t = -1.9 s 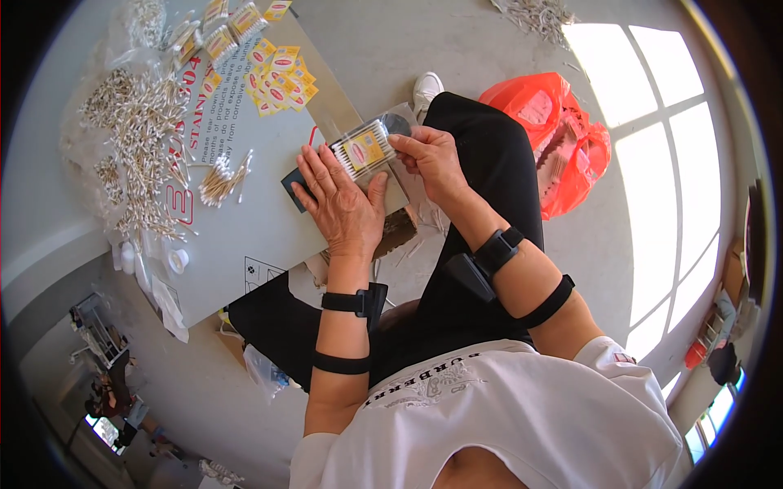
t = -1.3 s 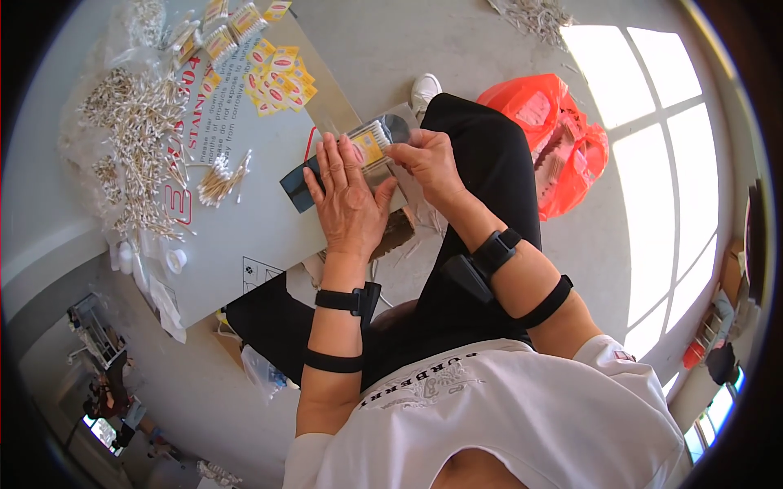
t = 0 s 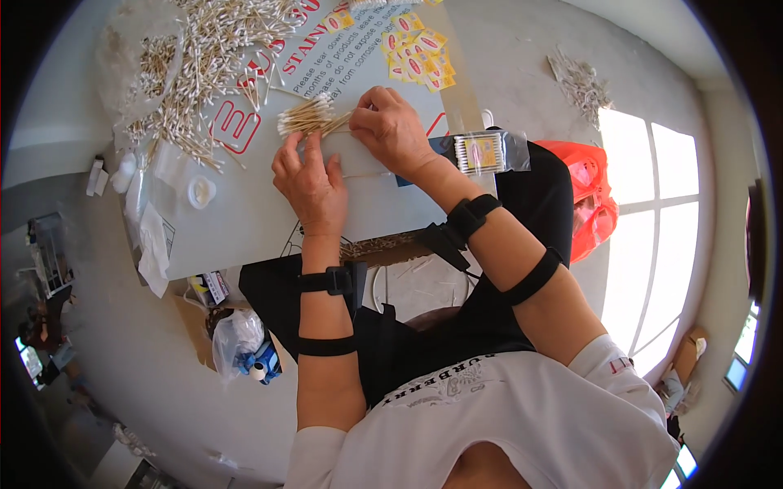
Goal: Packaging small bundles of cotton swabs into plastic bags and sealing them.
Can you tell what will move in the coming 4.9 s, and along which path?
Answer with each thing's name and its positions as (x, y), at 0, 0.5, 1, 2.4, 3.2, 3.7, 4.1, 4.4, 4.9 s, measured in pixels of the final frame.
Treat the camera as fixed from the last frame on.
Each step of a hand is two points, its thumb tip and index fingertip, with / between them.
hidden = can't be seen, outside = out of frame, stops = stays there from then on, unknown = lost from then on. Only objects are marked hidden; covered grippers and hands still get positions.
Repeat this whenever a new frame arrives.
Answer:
small bunch of cotton swabs: (339, 122) (345, 142) (353, 153) (357, 170) (359, 171) (359, 176) (360, 182) (359, 188) (368, 186)
left hand: (332, 159)/(316, 134) (333, 161)/(323, 139) (342, 163)/(341, 154) (336, 171)/(333, 159) (349, 166)/(344, 154) (347, 159)/(343, 153) (343, 153)/(340, 150) (339, 155)/(335, 145) (303, 129)/(298, 104)
right hand: (358, 133)/(357, 122) (373, 155)/(371, 150) (369, 181)/(370, 169) (379, 186)/(374, 169) (378, 184)/(375, 161) (372, 172)/(373, 161) (378, 176)/(378, 171) (377, 180)/(377, 172) (342, 125)/(333, 110)

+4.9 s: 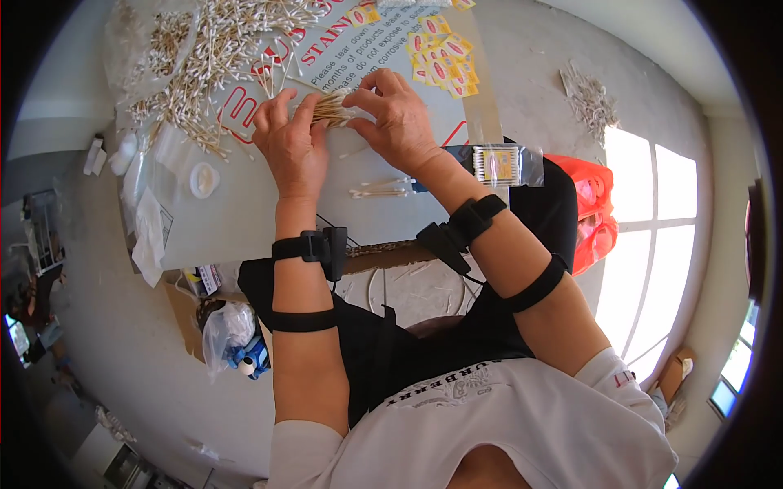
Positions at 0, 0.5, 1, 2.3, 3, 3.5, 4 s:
left hand: (316, 122)/(314, 97) (326, 109)/(328, 89) (328, 107)/(328, 88) (324, 165)/(323, 158) (345, 157)/(346, 138) (316, 124)/(315, 98) (323, 136)/(322, 119)
right hand: (358, 122)/(350, 106) (353, 114)/(347, 105) (367, 136)/(365, 126) (387, 149)/(390, 144) (381, 142)/(380, 130) (342, 104)/(341, 98) (355, 119)/(360, 116)

